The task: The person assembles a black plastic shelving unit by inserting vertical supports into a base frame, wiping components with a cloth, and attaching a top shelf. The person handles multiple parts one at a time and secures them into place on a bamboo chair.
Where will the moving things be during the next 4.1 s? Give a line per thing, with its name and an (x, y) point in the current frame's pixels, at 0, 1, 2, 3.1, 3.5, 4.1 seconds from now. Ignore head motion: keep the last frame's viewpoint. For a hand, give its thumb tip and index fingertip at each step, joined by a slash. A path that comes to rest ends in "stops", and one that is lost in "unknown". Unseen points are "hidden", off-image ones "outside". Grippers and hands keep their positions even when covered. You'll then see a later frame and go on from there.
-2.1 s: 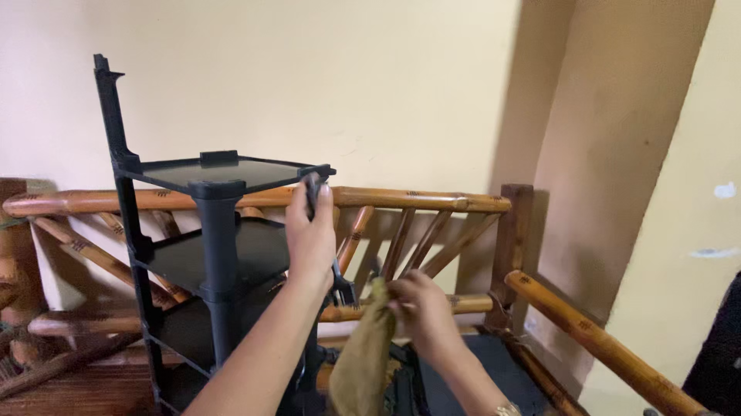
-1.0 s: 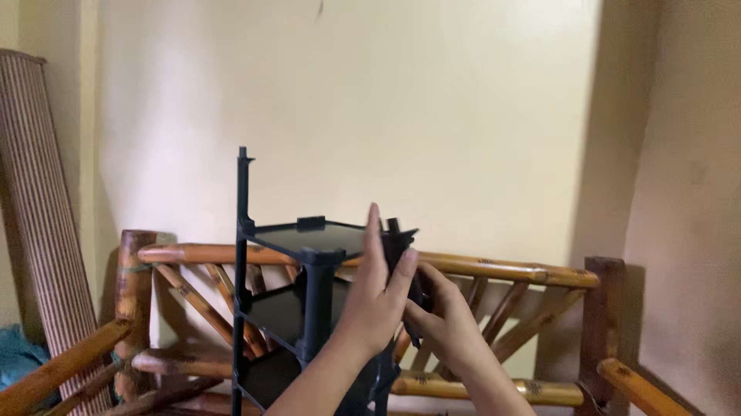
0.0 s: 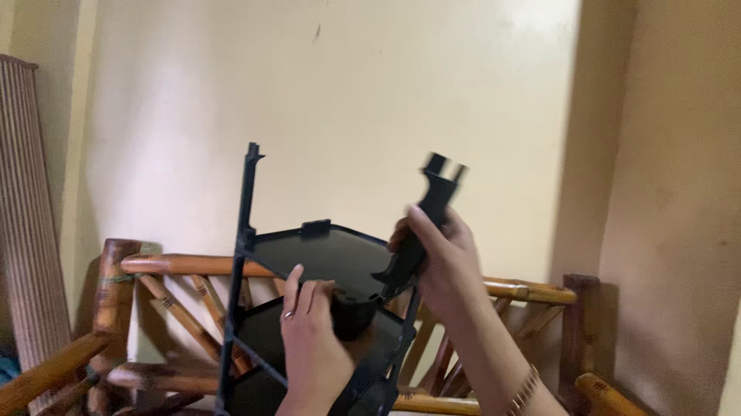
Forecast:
black plastic shelving unit: (313, 335) (301, 335) (293, 336) (292, 342) (285, 343) (299, 345)
curved black plastic support: (419, 229) (376, 218) (367, 226) (360, 216) (357, 217) (266, 222)
left hand: (355, 323)/(334, 283) (372, 304)/(340, 275) (344, 297)/(332, 255) (361, 301)/(337, 269) (363, 301)/(336, 266) (286, 301)/(235, 247)
right hand: (409, 209)/(411, 208) (357, 195)/(362, 201) (346, 212)/(357, 217) (336, 207)/(347, 215) (337, 209)/(347, 215) (420, 281)/(443, 264)

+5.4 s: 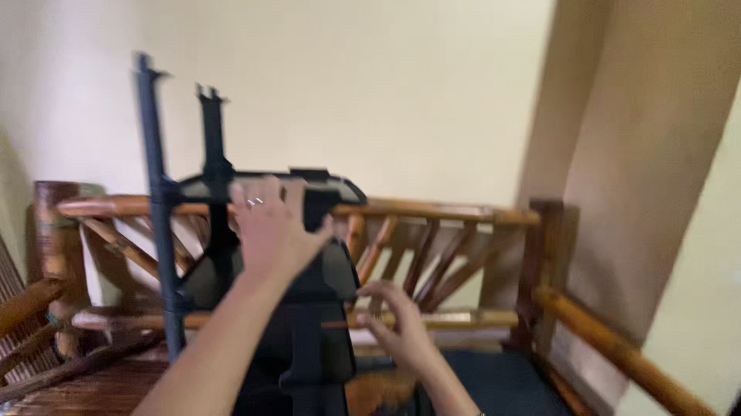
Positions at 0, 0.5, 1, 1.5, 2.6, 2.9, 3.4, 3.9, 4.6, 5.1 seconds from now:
black plastic shelving unit: (264, 300) (332, 327) stops
flat black plastic support: hidden hidden (496, 402) (496, 402) (496, 402) outside (460, 410) outside (459, 353) (454, 333)
left hand: (327, 222)/(295, 189) (433, 337)/(440, 300) outside/(442, 386) (440, 411)/(434, 378) (435, 401)/(425, 378) (433, 407)/(423, 385) outside/(431, 395) outside/(423, 394) (421, 410)/(411, 381) (399, 358)/(411, 367)
right hand: (362, 319)/(365, 296) (421, 375)/(427, 364) outside outside outside/(467, 410) outside outside outside (442, 394)/(439, 379) outside

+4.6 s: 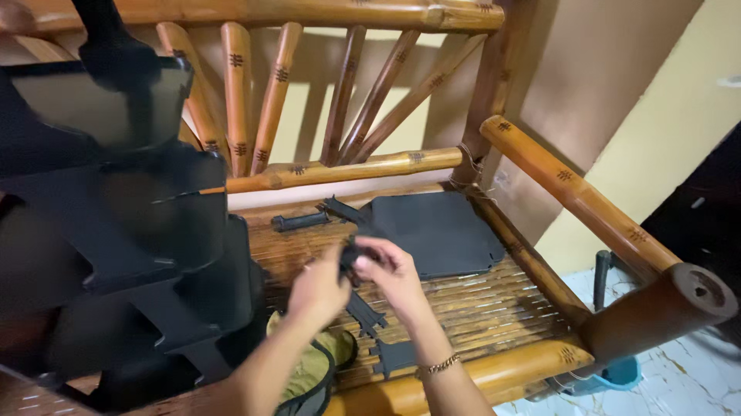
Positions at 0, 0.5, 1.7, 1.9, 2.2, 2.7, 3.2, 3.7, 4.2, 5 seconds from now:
flat black plastic support: (352, 257) (333, 224) (393, 251) (397, 252) (409, 251) (394, 240) (332, 217) (320, 220) (336, 284) (345, 269)
olive green and gray cloth: (310, 364) (314, 346) (386, 294) (414, 279) (408, 248) (399, 261) (413, 254) (328, 317) (376, 290) (389, 272)
left hand: (342, 283)/(333, 250) (307, 232)/(326, 240) (356, 252)/(365, 267) (349, 258)/(359, 267) (356, 253)/(366, 273) (352, 248)/(364, 256) (312, 233)/(322, 235) (319, 223)/(306, 211) (341, 293)/(327, 282) (351, 271)/(335, 266)
right hand: (365, 266)/(363, 249) (331, 307)/(335, 306) (403, 223)/(409, 208) (391, 237)/(402, 228) (401, 226)/(419, 210) (393, 236)/(399, 230) (470, 234)/(443, 220) (343, 259)/(340, 255) (382, 243)/(386, 232) (369, 251)/(381, 246)

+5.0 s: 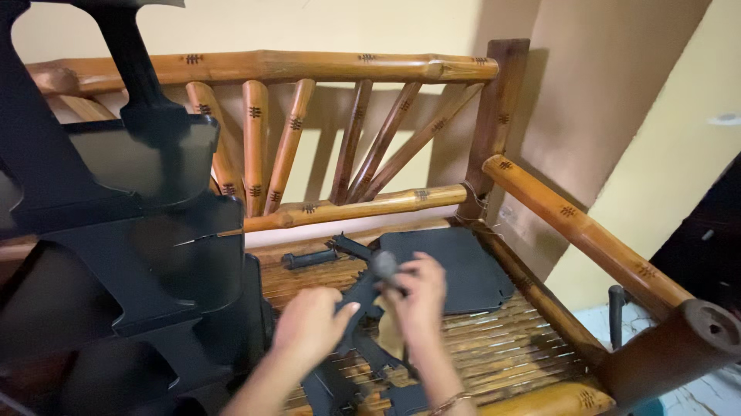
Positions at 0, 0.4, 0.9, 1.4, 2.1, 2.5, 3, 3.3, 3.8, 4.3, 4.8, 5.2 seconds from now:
flat black plastic support: (359, 298) (355, 287) (363, 290) (386, 309) (265, 243) (254, 259) (309, 276) (303, 259) (320, 272) (318, 284) (312, 275) (320, 268)
olive green and gray cloth: (391, 306) (404, 309) (393, 296) (395, 317) (366, 306) (288, 370) (288, 370) (322, 334) (343, 267) stops
left hand: (355, 307)/(341, 302) (340, 309)/(328, 317) (349, 312)/(334, 316) (371, 335)/(348, 329) (226, 295)/(188, 281) (120, 286)/(115, 273) (250, 241)/(297, 250) (242, 234)/(288, 246) (279, 260)/(314, 253) (306, 268)/(328, 260) (295, 252)/(318, 254) (305, 247)/(322, 268)
right hand: (372, 287)/(383, 282) (429, 262)/(417, 264) (403, 262)/(407, 259) (446, 261)/(418, 265) (373, 270)/(392, 252) (333, 274)/(327, 249) (360, 267)/(358, 246) (352, 343)/(364, 337) (341, 280)/(351, 267) (336, 278)/(340, 269) (330, 288)/(342, 273) (343, 292)/(340, 268)

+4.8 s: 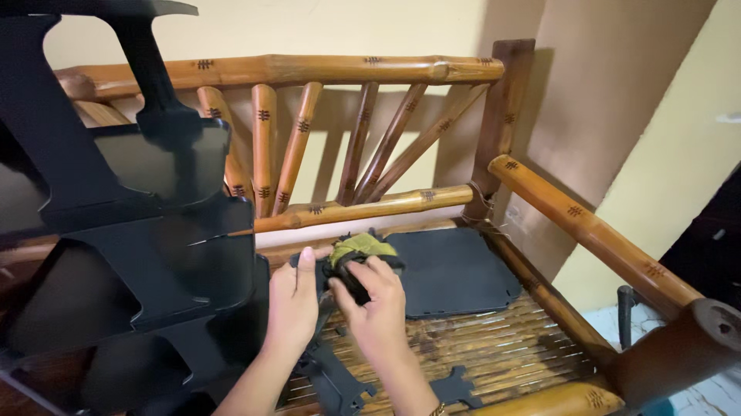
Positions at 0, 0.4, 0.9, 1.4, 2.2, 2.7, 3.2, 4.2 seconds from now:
black plastic shelving unit: (133, 254) (133, 254) (133, 254) (133, 254) (133, 254) (133, 254) (133, 254) (73, 200)
flat black plastic support: (324, 272) (332, 264) (333, 269) (339, 254) (320, 261) (339, 261) (309, 243) outside
olive green and gray cloth: (362, 260) (360, 261) (365, 290) (340, 271) (340, 270) (329, 280) (382, 340) hidden
left hand: (307, 248)/(330, 251) (317, 243)/(334, 264) (300, 252)/(324, 255) (296, 243)/(322, 247) (282, 243)/(318, 248) (292, 248)/(329, 251) (277, 209)/(279, 217) outside
right hand: (342, 285)/(354, 269) (356, 289)/(352, 264) (367, 284)/(362, 259) (338, 306)/(330, 279) (349, 303)/(338, 275) (343, 297)/(330, 277) (417, 252)/(433, 230) outside

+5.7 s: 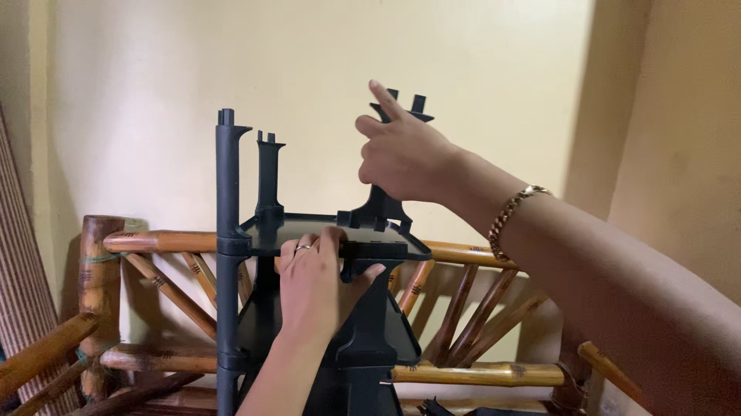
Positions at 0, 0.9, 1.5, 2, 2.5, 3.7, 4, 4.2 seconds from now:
black plastic shelving unit: (318, 329) (313, 323) (310, 328) (318, 330) (309, 323) (297, 318) (308, 324) (304, 326)
curved black plastic support: (228, 173) (228, 173) (228, 173) (237, 174) (350, 180) (305, 176) (364, 188) (367, 193)
flat black plastic support: (390, 168) (378, 185) (377, 190) (305, 175) (238, 161) (236, 166) (281, 174) (284, 179)
left hand: (378, 270)/(340, 235) (377, 266)/(350, 229) (356, 288)/(342, 230) (316, 284)/(281, 213) (302, 224)/(277, 204) (346, 248)/(338, 231) (290, 261)/(304, 240) (306, 257)/(302, 238)
right hand: (384, 174)/(394, 185) (377, 133)/(407, 92) (364, 160)/(363, 181) (358, 220)/(359, 203) (395, 240)/(387, 221) (398, 268)/(404, 231) (396, 261)/(407, 209) (381, 261)/(400, 198)

